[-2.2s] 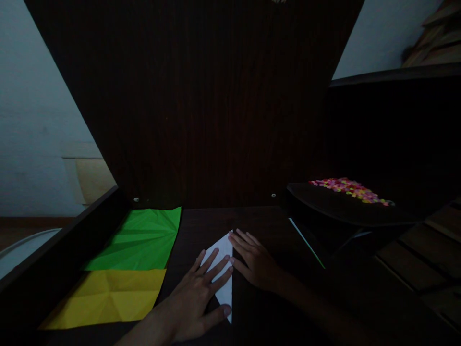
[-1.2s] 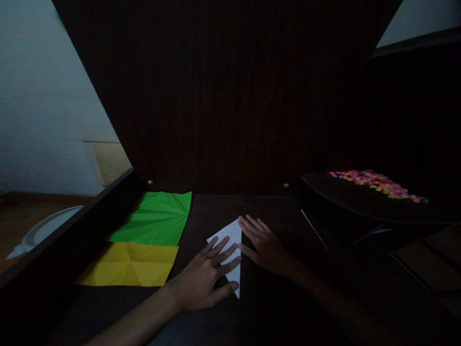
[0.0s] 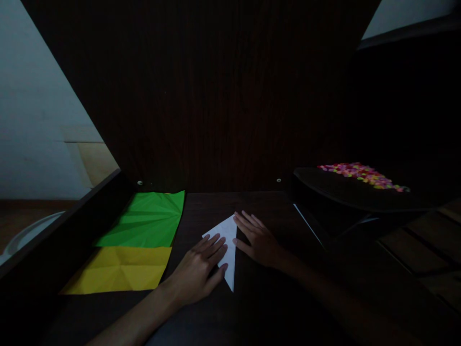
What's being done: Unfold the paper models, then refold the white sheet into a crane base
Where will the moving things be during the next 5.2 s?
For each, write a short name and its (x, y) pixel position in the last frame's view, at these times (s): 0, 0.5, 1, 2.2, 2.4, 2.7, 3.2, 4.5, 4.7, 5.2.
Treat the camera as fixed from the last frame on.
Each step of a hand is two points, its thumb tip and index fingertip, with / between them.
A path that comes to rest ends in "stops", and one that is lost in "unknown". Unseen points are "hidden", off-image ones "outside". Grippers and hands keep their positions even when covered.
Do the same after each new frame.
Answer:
left hand: (224, 268)/(231, 249) (224, 267)/(232, 248) (222, 263)/(229, 248) (215, 250)/(222, 246) (215, 249)/(218, 246) (215, 249)/(219, 245) (215, 249)/(218, 234) (222, 256)/(221, 249) (221, 255)/(220, 243) (219, 254)/(214, 227)
right hand: (235, 241)/(232, 218) (235, 241)/(231, 216) (235, 241)/(232, 217) (236, 242)/(233, 223) (237, 242)/(233, 223) (238, 241)/(236, 222) (237, 241)/(236, 226) (236, 271)/(230, 245) (235, 266)/(229, 243) (235, 253)/(231, 222)

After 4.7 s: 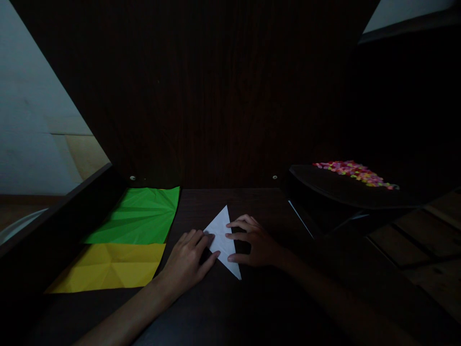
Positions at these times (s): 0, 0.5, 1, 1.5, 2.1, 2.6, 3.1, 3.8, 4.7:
white folded paper: (223, 239) (220, 238) (222, 242) (227, 249) (227, 250) (226, 251) (225, 250) (217, 244) (220, 246)
left hand: (215, 251)/(215, 240) (214, 250)/(209, 224) (214, 251)/(211, 225) (215, 253)/(220, 239) (216, 256)/(220, 243) (220, 260)/(222, 247) (222, 260)/(219, 246) (214, 251)/(212, 234) (213, 260)/(222, 258)
right hand: (229, 261)/(224, 239) (230, 249)/(226, 218) (231, 247)/(228, 215) (233, 246)/(222, 237) (234, 249)/(221, 237) (230, 265)/(221, 242) (229, 281)/(224, 239) (230, 257)/(223, 241) (235, 239)/(227, 238)

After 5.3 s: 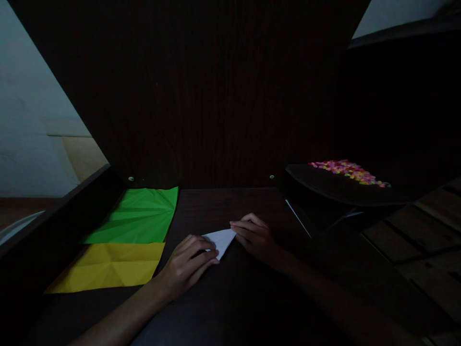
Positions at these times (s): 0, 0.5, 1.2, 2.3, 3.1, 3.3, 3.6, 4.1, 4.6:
white folded paper: (220, 241) (220, 240) (215, 237) (216, 234) (218, 232) (218, 231) (217, 237) (217, 233) (213, 231)
left hand: (215, 260)/(221, 256) (217, 261)/(222, 260) (207, 249)/(212, 248) (207, 246)/(210, 246) (203, 245)/(209, 248) (207, 243)/(208, 238) (204, 245)/(216, 233) (210, 244)/(217, 239) (211, 237)/(214, 246)
right hand: (235, 232)/(229, 231) (236, 232)/(229, 231) (233, 236)/(227, 235) (233, 235)/(229, 233) (237, 233)/(231, 232) (236, 235)/(231, 235) (231, 243)/(229, 241) (228, 244)/(229, 225) (225, 251)/(224, 240)

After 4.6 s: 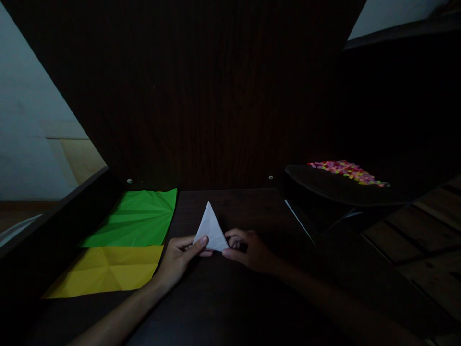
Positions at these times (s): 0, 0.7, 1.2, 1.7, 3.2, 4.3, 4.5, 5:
white folded paper: (211, 234) (211, 233) (216, 243) (213, 242) (208, 234) (213, 242) (216, 246) (218, 246)
left hand: (209, 240)/(212, 249) (211, 238)/(214, 246) (217, 248)/(218, 257) (217, 251)/(218, 254) (215, 247)/(211, 248) (205, 238)/(208, 232) (210, 240)/(206, 226) (209, 240)/(201, 221)
right hand: (223, 254)/(222, 242) (227, 239)/(222, 235) (225, 244)/(225, 247) (224, 249)/(225, 251) (229, 234)/(229, 240) (231, 230)/(233, 239) (230, 227)/(235, 239) (232, 225)/(235, 238)

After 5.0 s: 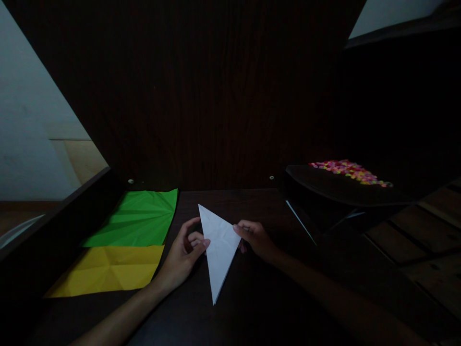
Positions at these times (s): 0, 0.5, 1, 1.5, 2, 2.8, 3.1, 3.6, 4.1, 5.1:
white folded paper: (219, 246) (215, 245) (214, 244) (218, 241) (223, 231) (222, 233) (222, 235) (217, 236) (213, 240) (205, 243)
left hand: (210, 240)/(201, 221) (207, 237)/(198, 219) (206, 235)/(198, 218) (205, 233)/(204, 223) (210, 240)/(205, 224) (206, 237)/(196, 214) (205, 238)/(200, 221) (206, 236)/(205, 224) (207, 240)/(200, 220) (204, 236)/(182, 210)
right hand: (233, 225)/(236, 238) (239, 235)/(239, 236) (235, 238)/(231, 225) (234, 230)/(233, 232) (237, 225)/(240, 228) (236, 222)/(244, 211) (235, 222)/(247, 212) (232, 230)/(238, 220) (230, 235)/(226, 225) (226, 238)/(219, 224)

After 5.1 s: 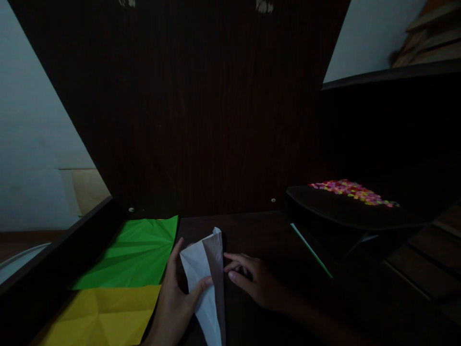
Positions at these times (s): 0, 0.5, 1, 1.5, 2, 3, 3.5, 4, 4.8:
white folded paper: (207, 281) (210, 280) (211, 279) (215, 280) (214, 273) (218, 272) (224, 276) (221, 280) (219, 284)
left hand: (205, 273)/(182, 241) (200, 283)/(210, 268) (206, 299)/(219, 286) (186, 264)/(197, 257) (200, 275)/(191, 250) (207, 299)/(221, 271) (217, 312)/(225, 283) (222, 329)/(228, 288) (223, 328)/(224, 284)
right hand: (229, 274)/(222, 256) (228, 281)/(219, 264) (230, 286)/(222, 280) (233, 282)/(224, 269) (233, 277)/(223, 266) (235, 273)/(226, 264) (241, 293)/(225, 253) (241, 294)/(224, 272) (236, 298)/(227, 286)

